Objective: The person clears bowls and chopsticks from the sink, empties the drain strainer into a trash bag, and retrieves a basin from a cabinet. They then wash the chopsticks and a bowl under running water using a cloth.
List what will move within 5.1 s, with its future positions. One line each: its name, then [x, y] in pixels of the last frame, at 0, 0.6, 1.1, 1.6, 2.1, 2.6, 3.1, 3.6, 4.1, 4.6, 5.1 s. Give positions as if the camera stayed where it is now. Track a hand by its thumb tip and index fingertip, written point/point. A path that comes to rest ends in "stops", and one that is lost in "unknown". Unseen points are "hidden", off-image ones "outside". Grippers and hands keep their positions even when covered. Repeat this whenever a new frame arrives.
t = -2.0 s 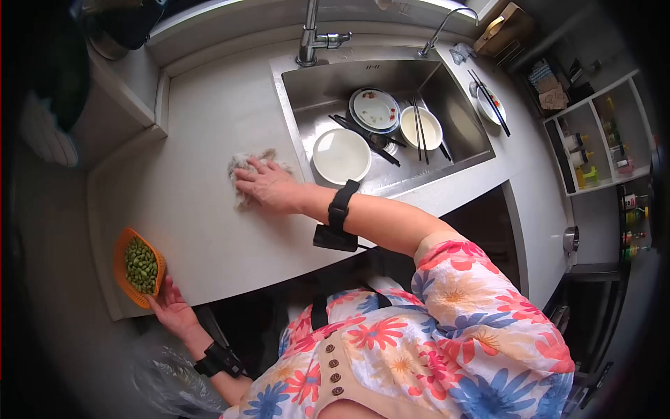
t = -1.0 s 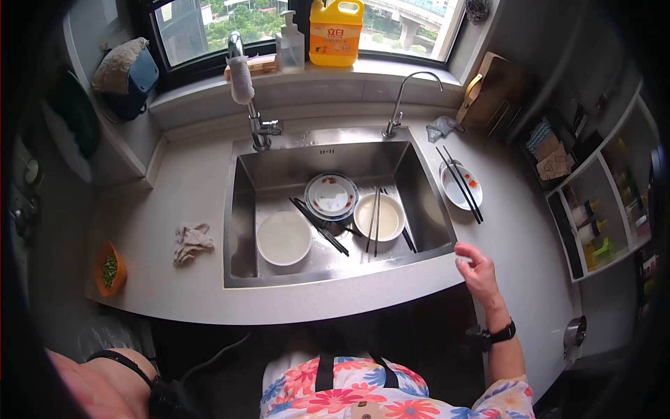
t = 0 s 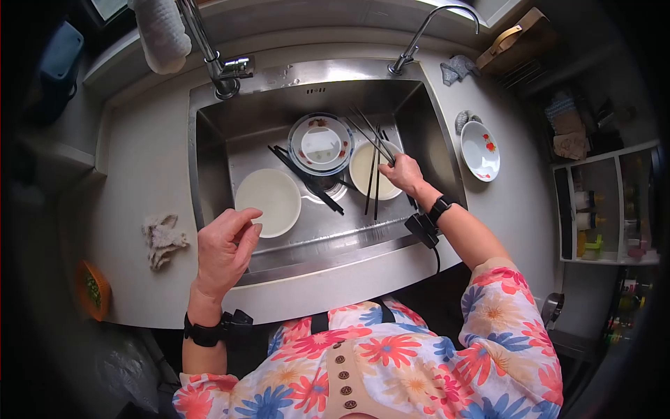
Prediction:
bunch of black chopsticks: [308, 181] [308, 181] [325, 197] [332, 195] [316, 186] [362, 184] [377, 169] [460, 198] [484, 201] [484, 195] [493, 200]
pair of black chopsticks: [372, 136] [389, 136] [396, 147] [389, 143] [389, 143] [350, 154] hidden hidden hidden hidden hidden
white bowl with red flowers: [320, 144] [320, 144] [320, 144] [320, 144] [320, 144] [320, 144] [320, 144] [320, 144] [316, 144] [313, 148] [280, 132]
left hand: [256, 226]/[257, 215] [328, 203]/[327, 204] [329, 182]/[307, 190] [329, 182]/[321, 187] [333, 185]/[330, 189] [385, 197]/[387, 204] [408, 203]/[410, 202] [339, 194]/[338, 193] [300, 148]/[295, 136] [293, 152]/[288, 151] [271, 141]/[268, 134]
right hand: [383, 166]/[394, 168] [401, 160]/[403, 160] [401, 167]/[407, 162] [402, 171]/[404, 169] [405, 168]/[410, 168] [373, 189]/[369, 190] [389, 187]/[386, 187] [479, 208]/[481, 200] [505, 212]/[506, 203] [501, 199]/[503, 182] [354, 137]/[355, 127]

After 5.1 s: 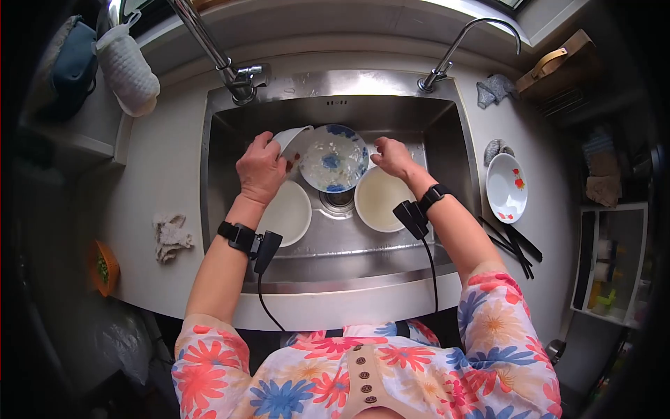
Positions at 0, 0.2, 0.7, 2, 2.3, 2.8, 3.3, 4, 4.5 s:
white bowl with red flowers: [291, 147] [250, 189] [238, 227] [227, 233] [232, 245] [177, 191] [160, 170] stops
blue-patterned bowl: [334, 158] [333, 158] [326, 154] [267, 221] [260, 231] [198, 173] [175, 154] [173, 149] [173, 149]
plain white bowl: [383, 199] [383, 199] [383, 199] [383, 199] [383, 199] [387, 199] [403, 183] [399, 166] [409, 174]
left hand: [279, 158]/[276, 150] [230, 191]/[228, 190] [215, 229]/[213, 234] [196, 228]/[194, 233] [208, 240]/[208, 226] [169, 209]/[170, 199] [155, 192]/[156, 189] [240, 205]/[238, 198] [256, 216]/[252, 207]
right hand: [373, 156]/[376, 145] [364, 155]/[369, 148] [344, 136]/[345, 130] [283, 208]/[289, 212] [271, 214]/[272, 220] [413, 200]/[415, 200] [422, 197]/[420, 194] [420, 182]/[418, 176] [433, 186]/[430, 179]

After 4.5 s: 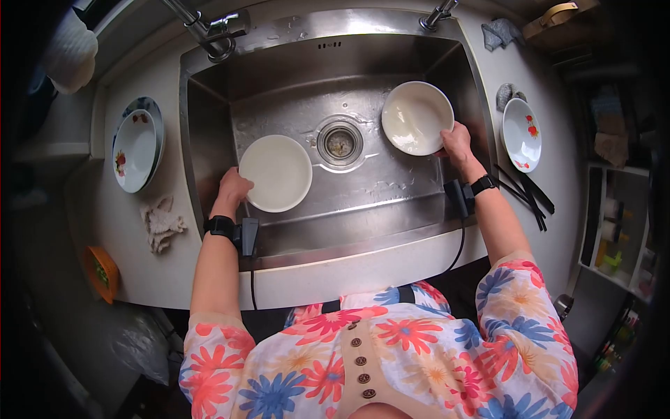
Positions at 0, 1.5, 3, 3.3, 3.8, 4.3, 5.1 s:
plain white bowl: [417, 118] [410, 130] [209, 223] [154, 250] [144, 272] [106, 239] [98, 204]
plain white bowl: [275, 173] [279, 153] hidden [196, 254] [181, 273] [135, 245] [124, 211]
left hand: [250, 182]/[245, 172] [251, 159]/[244, 142] [191, 248]/[194, 231] [153, 279]/[154, 266] [150, 301]/[150, 289] [122, 270]/[124, 259] [114, 235]/[116, 227]
right hand: [443, 132]/[438, 124] [437, 142]/[431, 136] [280, 235]/[277, 211] [318, 205]/[321, 204] [295, 172]/[295, 172] [283, 148]/[283, 143] [386, 156]/[381, 153]

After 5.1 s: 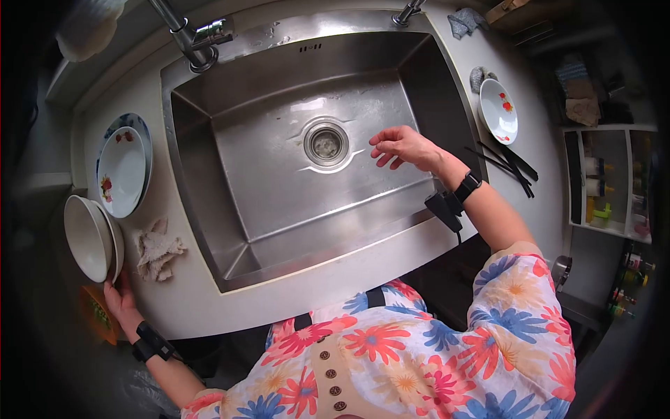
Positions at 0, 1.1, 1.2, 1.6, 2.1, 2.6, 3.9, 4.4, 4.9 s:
metal drain strainer: [326, 144] [326, 144] [326, 144] [324, 139] [324, 139] [324, 144] [105, 342] [155, 402] [143, 391]
clear plastic trash bag: [147, 385] [147, 385] [147, 385] [147, 385] [147, 385] [147, 385] [147, 385] [151, 391] [148, 401]
left hand: [107, 269]/[107, 261] [164, 297]/[158, 290] [167, 296]/[160, 289] [166, 293]/[160, 288] [165, 295]/[160, 289] [189, 326]/[182, 319] outside [186, 411]/[167, 405] [170, 413]/[157, 407]
right hand: [379, 147]/[373, 145] [327, 150]/[326, 154] [317, 150]/[317, 155] [312, 137]/[313, 142] [326, 156]/[335, 142] [338, 165]/[335, 159] [122, 367]/[115, 365] [156, 407]/[156, 400] [136, 386]/[140, 389]

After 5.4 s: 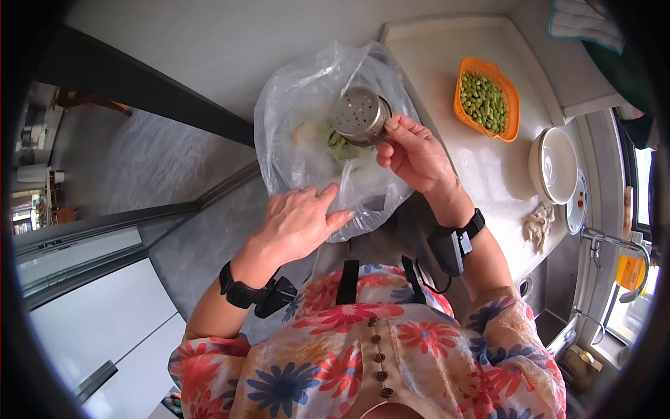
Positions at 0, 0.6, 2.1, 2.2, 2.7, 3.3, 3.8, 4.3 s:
metal drain strainer: [361, 114] [350, 180] [345, 171] [346, 172] [346, 173] [344, 176] [341, 171] [320, 162]
left hand: [343, 215]/[330, 193] [325, 253]/[337, 232] [320, 172]/[321, 165] [322, 171]/[324, 164] [324, 172]/[324, 170] [302, 160]/[309, 155] [341, 196]/[342, 134] [287, 134]/[328, 131]
right hand: [390, 119]/[386, 128] [366, 176]/[365, 186] [371, 168]/[369, 176] [373, 170]/[370, 177] [371, 172]/[367, 180] [377, 175]/[373, 184] [361, 181]/[354, 191] [377, 195]/[359, 171]

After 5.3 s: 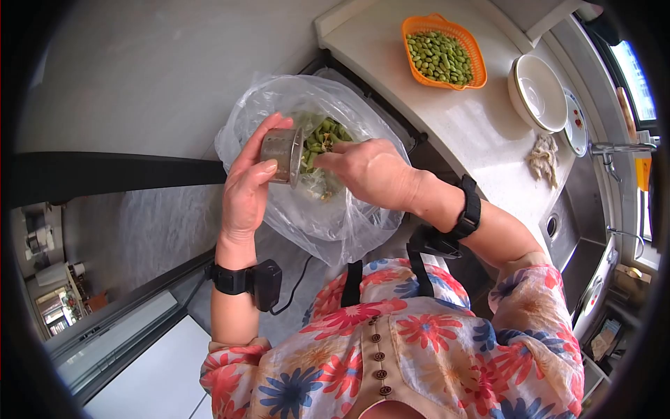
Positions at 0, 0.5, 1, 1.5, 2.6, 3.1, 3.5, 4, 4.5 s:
metal drain strainer: [279, 162] [274, 151] [260, 147] [294, 165] [301, 175] [285, 174] stops
right hand: [345, 172]/[313, 157] [352, 170]/[321, 150] [344, 168]/[322, 144] [357, 180]/[338, 167] [316, 183]/[319, 176] [306, 177]/[301, 167] [305, 187]/[303, 177] [301, 190]/[301, 179] [322, 134]/[326, 134]

